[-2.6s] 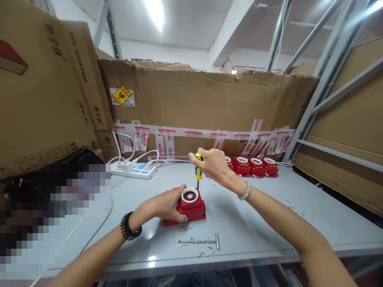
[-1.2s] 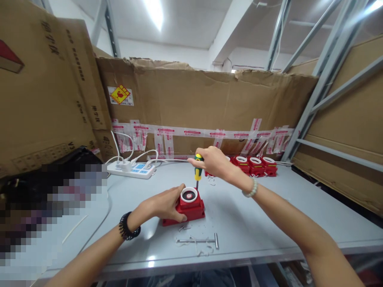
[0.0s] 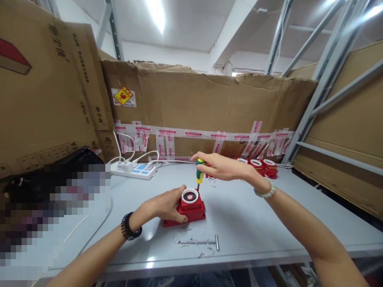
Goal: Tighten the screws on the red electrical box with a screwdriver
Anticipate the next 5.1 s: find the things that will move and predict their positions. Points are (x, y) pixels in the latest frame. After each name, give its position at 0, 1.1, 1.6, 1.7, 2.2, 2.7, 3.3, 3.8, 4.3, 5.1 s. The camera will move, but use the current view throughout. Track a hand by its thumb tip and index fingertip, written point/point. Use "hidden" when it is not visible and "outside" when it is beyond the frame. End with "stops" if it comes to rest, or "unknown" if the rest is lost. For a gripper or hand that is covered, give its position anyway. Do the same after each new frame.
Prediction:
green and yellow screwdriver: (200, 171) (204, 173) (199, 171) (199, 169) (208, 161) (194, 203) (194, 200) (212, 179) (209, 179) (209, 180)
right hand: (196, 167)/(192, 163) (203, 172)/(199, 169) (190, 163)/(201, 166) (192, 157)/(202, 163) (208, 145)/(215, 154) (193, 187)/(197, 193) (192, 186)/(196, 190) (213, 161)/(217, 170) (209, 163)/(211, 171) (208, 164)/(213, 173)

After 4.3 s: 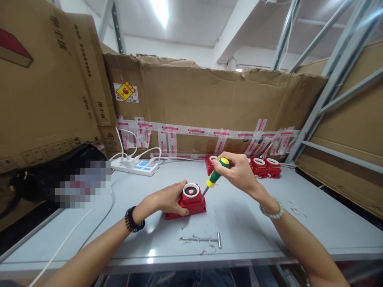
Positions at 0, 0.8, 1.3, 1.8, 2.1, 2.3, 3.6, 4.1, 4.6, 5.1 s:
green and yellow screwdriver: (214, 177) (214, 179) (210, 178) (203, 179) (208, 176) (205, 176) (205, 178) (205, 178) (207, 181) (207, 181)
right hand: (214, 161)/(216, 169) (213, 162)/(218, 171) (205, 162)/(219, 172) (202, 170)/(195, 165) (201, 167)/(206, 164) (201, 162)/(201, 158) (204, 164)/(199, 152) (204, 168)/(200, 156) (205, 165)/(197, 162) (206, 174)/(200, 163)

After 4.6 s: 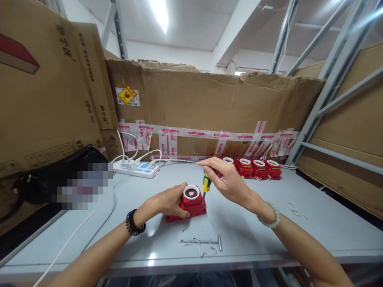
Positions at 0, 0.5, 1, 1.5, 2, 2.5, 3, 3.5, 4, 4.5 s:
right hand: (205, 167)/(197, 164) (205, 176)/(200, 165) (203, 173)/(198, 168) (204, 175)/(193, 168) (207, 170)/(199, 162) (198, 166)/(206, 168) (208, 181)/(193, 170) (206, 174)/(205, 164) (201, 165)/(212, 169) (197, 172)/(199, 169)

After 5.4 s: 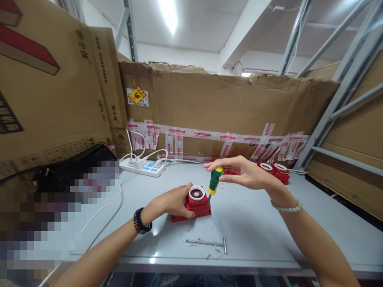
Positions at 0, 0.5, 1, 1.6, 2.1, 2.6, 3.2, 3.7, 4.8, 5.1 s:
green and yellow screwdriver: (214, 183) (215, 182) (213, 183) (212, 182) (221, 172) (223, 180) (220, 190) (216, 191) (226, 221) (239, 216)
red electrical box with white ring: (194, 205) (194, 205) (195, 205) (195, 205) (195, 205) (187, 188) (198, 197) stops
left hand: (192, 217)/(193, 197) (193, 216)/(193, 197) (194, 216)/(193, 198) (194, 216)/(194, 197) (193, 215)/(193, 198) (189, 186)/(184, 170) (194, 207)/(200, 185) (191, 210)/(203, 183) (194, 206)/(201, 184) (197, 210)/(199, 186)
right hand: (221, 181)/(207, 171) (209, 176)/(220, 169) (216, 178)/(202, 166) (203, 175)/(214, 171) (216, 160)/(228, 162) (219, 168)/(230, 169) (214, 178)/(226, 179) (212, 179)/(221, 180) (230, 227)/(235, 223) (244, 220)/(254, 215)

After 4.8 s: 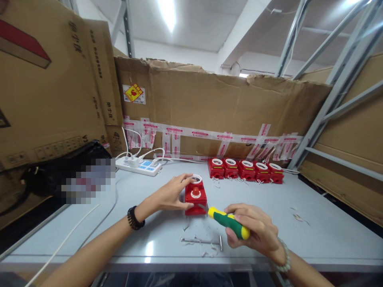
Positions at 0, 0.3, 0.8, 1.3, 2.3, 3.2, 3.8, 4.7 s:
green and yellow screwdriver: (224, 219) (236, 214) (232, 203) (230, 199) (217, 208) (219, 208) (233, 198) (206, 204)
left hand: (191, 205)/(198, 183) (194, 209)/(197, 185) (195, 205)/(201, 186) (192, 206)/(200, 185) (193, 206)/(203, 189) (193, 204)/(196, 194) (195, 205)/(197, 198) (189, 204)/(199, 187)
right hand: (228, 225)/(232, 220) (242, 218)/(251, 213) (224, 203)/(233, 201) (225, 199)/(236, 195) (214, 211)/(223, 204) (218, 211)/(227, 206) (233, 197)/(248, 194) (207, 188)/(216, 188)

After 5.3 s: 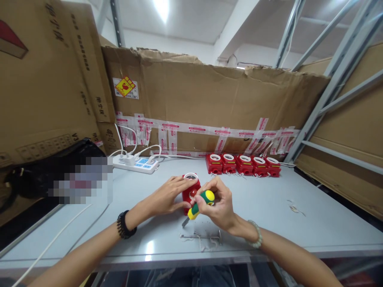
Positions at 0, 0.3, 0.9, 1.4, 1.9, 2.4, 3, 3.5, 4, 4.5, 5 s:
green and yellow screwdriver: (197, 208) (201, 207) (222, 180) (221, 180) (223, 182) (219, 185) (205, 183) (208, 180) (208, 183) (208, 183) (210, 181)
red electrical box with white ring: (191, 193) (191, 193) (193, 200) stops
small silver screw: (184, 224) (187, 225) (201, 198) (201, 200) (203, 203) (203, 203) hidden hidden hidden hidden hidden
left hand: (190, 204)/(199, 182) (190, 205)/(199, 182) (189, 212)/(200, 187) (189, 213)/(200, 187) (189, 213)/(200, 187) (190, 214)/(201, 187) (192, 216)/(201, 197) stops
right hand: (195, 199)/(203, 194) (198, 200)/(206, 195) (227, 162)/(236, 166) (225, 164)/(235, 167) (225, 165)/(235, 169) (219, 173)/(228, 171) (203, 174)/(199, 172) (205, 171)/(199, 160) (204, 176)/(198, 166) (204, 171)/(199, 166) (202, 172)/(207, 167)

